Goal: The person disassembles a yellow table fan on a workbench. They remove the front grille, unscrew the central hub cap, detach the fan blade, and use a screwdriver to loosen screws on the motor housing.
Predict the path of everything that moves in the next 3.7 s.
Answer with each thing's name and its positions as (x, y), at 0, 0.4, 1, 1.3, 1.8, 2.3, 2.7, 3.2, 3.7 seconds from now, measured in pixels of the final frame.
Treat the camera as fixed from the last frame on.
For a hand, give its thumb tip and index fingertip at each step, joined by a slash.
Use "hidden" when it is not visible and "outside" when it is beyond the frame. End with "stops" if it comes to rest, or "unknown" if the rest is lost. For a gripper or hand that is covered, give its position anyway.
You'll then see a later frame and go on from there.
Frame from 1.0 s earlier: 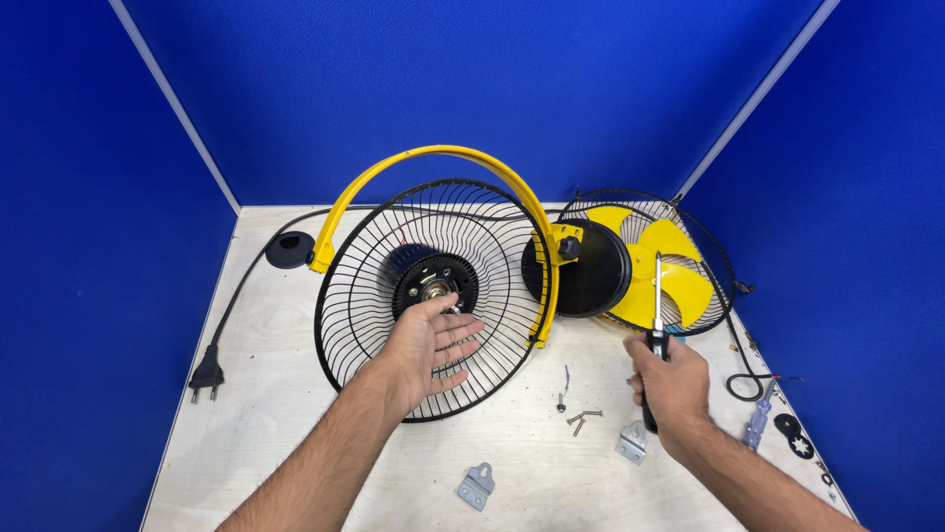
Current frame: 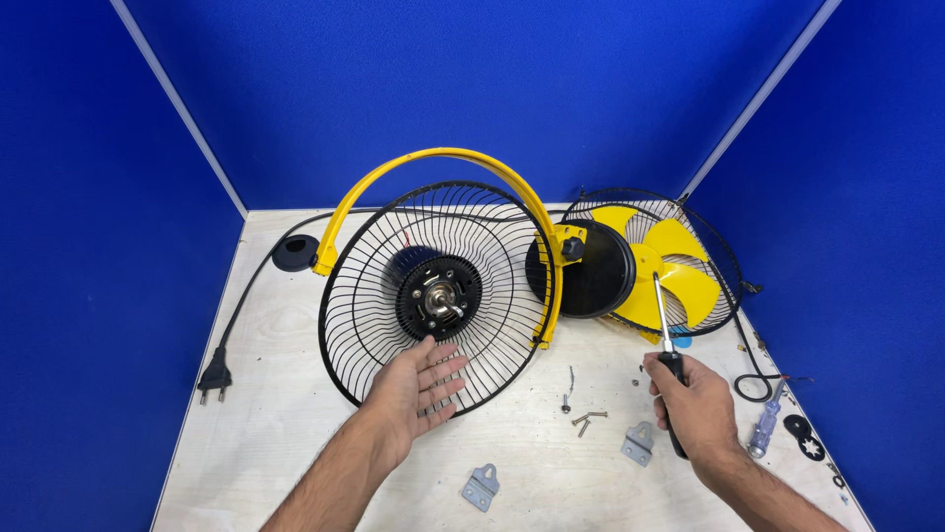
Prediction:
black-handled screwdriver: (670, 364) (538, 392) (502, 390) (501, 389) (506, 385) (503, 392) (508, 380) (493, 382) (490, 382)
left hand: (424, 337)/(456, 352) (425, 344)/(442, 353) (414, 338)/(421, 323) (384, 280)/(369, 251) (392, 326)/(375, 316) (372, 321)/(350, 316) (420, 347)/(419, 340) (420, 329)/(436, 332) (444, 328)/(435, 328)
right hand: (646, 361)/(645, 382) (531, 402)/(524, 407) (494, 400)/(494, 403) (496, 402)/(494, 403) (502, 398)/(500, 406) (503, 407)/(497, 410) (511, 386)/(505, 399) (499, 376)/(488, 393) (486, 366)/(473, 395)

